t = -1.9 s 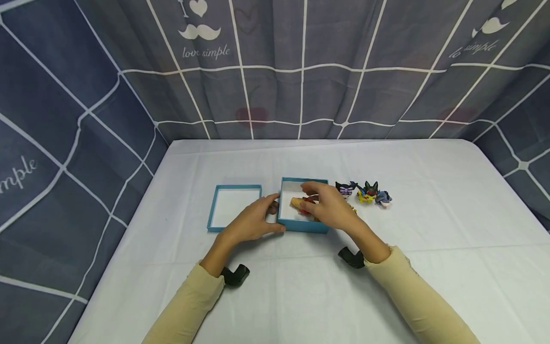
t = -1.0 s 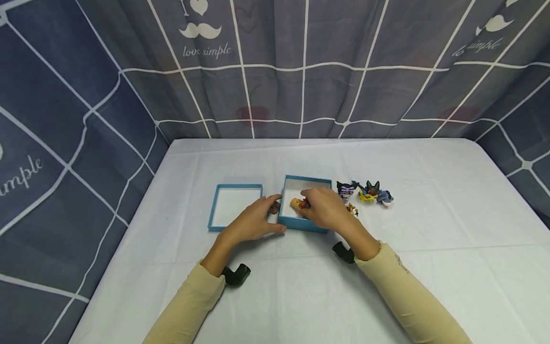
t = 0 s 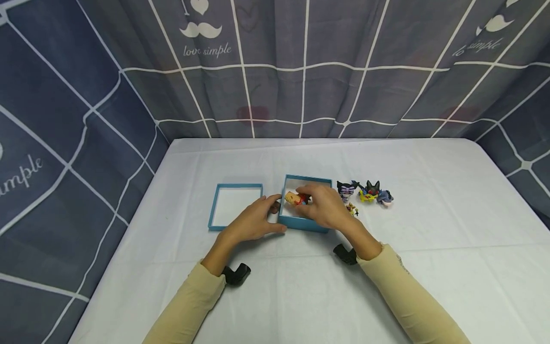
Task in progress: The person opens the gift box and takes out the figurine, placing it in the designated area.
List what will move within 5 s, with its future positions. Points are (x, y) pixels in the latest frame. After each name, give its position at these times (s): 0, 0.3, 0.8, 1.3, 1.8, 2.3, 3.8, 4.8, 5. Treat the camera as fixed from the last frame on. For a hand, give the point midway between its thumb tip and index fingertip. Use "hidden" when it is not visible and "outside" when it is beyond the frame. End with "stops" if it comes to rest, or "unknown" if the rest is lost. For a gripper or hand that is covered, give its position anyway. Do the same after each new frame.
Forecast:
red-suited alien figurine with yellow-green head: (299, 199) (302, 195) (303, 194) (301, 195) (300, 193) (307, 192) (326, 193) (350, 200) (359, 202)
right hand: (294, 200) (297, 197) (299, 196) (297, 197) (297, 193) (303, 191) (323, 192) (349, 202) (358, 203)

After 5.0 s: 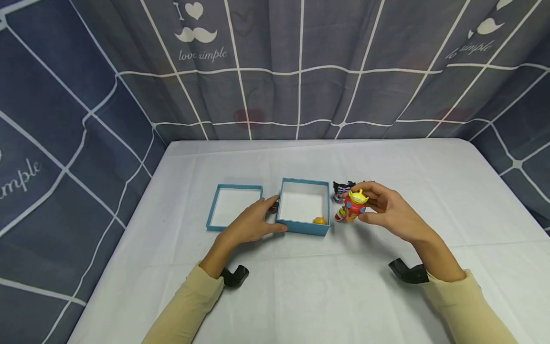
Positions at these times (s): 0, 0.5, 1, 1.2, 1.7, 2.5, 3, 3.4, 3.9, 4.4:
red-suited alien figurine with yellow-green head: (355, 204) (371, 214) (372, 214) (369, 213) stops
right hand: (354, 205) (372, 216) (373, 216) (372, 217) (370, 214) (362, 212) (364, 211) (372, 206) (355, 213) (310, 222)

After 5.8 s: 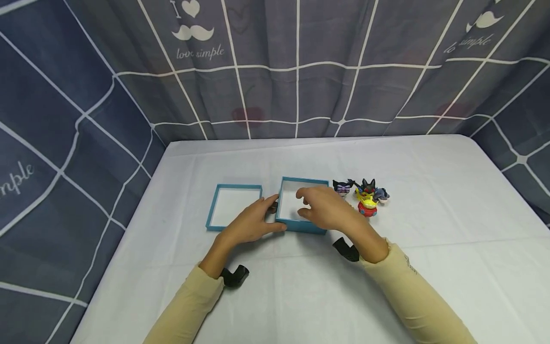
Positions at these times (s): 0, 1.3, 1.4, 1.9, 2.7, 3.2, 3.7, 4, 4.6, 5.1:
small yellow bear figurine with red shirt: hidden (309, 223) hidden hidden hidden (301, 218) (300, 217) (302, 216) (310, 216) (330, 215)
right hand: (295, 208) (296, 206) (295, 208) (294, 211) (294, 210) (295, 207) (296, 210) (299, 212) (310, 212) (330, 213)

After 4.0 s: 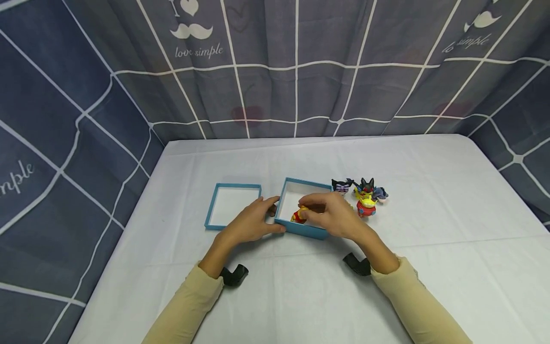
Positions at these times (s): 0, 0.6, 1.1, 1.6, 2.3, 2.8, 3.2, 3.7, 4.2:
small yellow bear figurine with red shirt: (301, 215) (309, 215) (329, 214) (363, 215) (386, 218) (385, 214) (382, 213) (381, 213) hidden
right hand: (298, 211) (309, 211) (328, 212) (366, 214) (388, 218) (387, 215) (387, 210) (384, 210) unknown

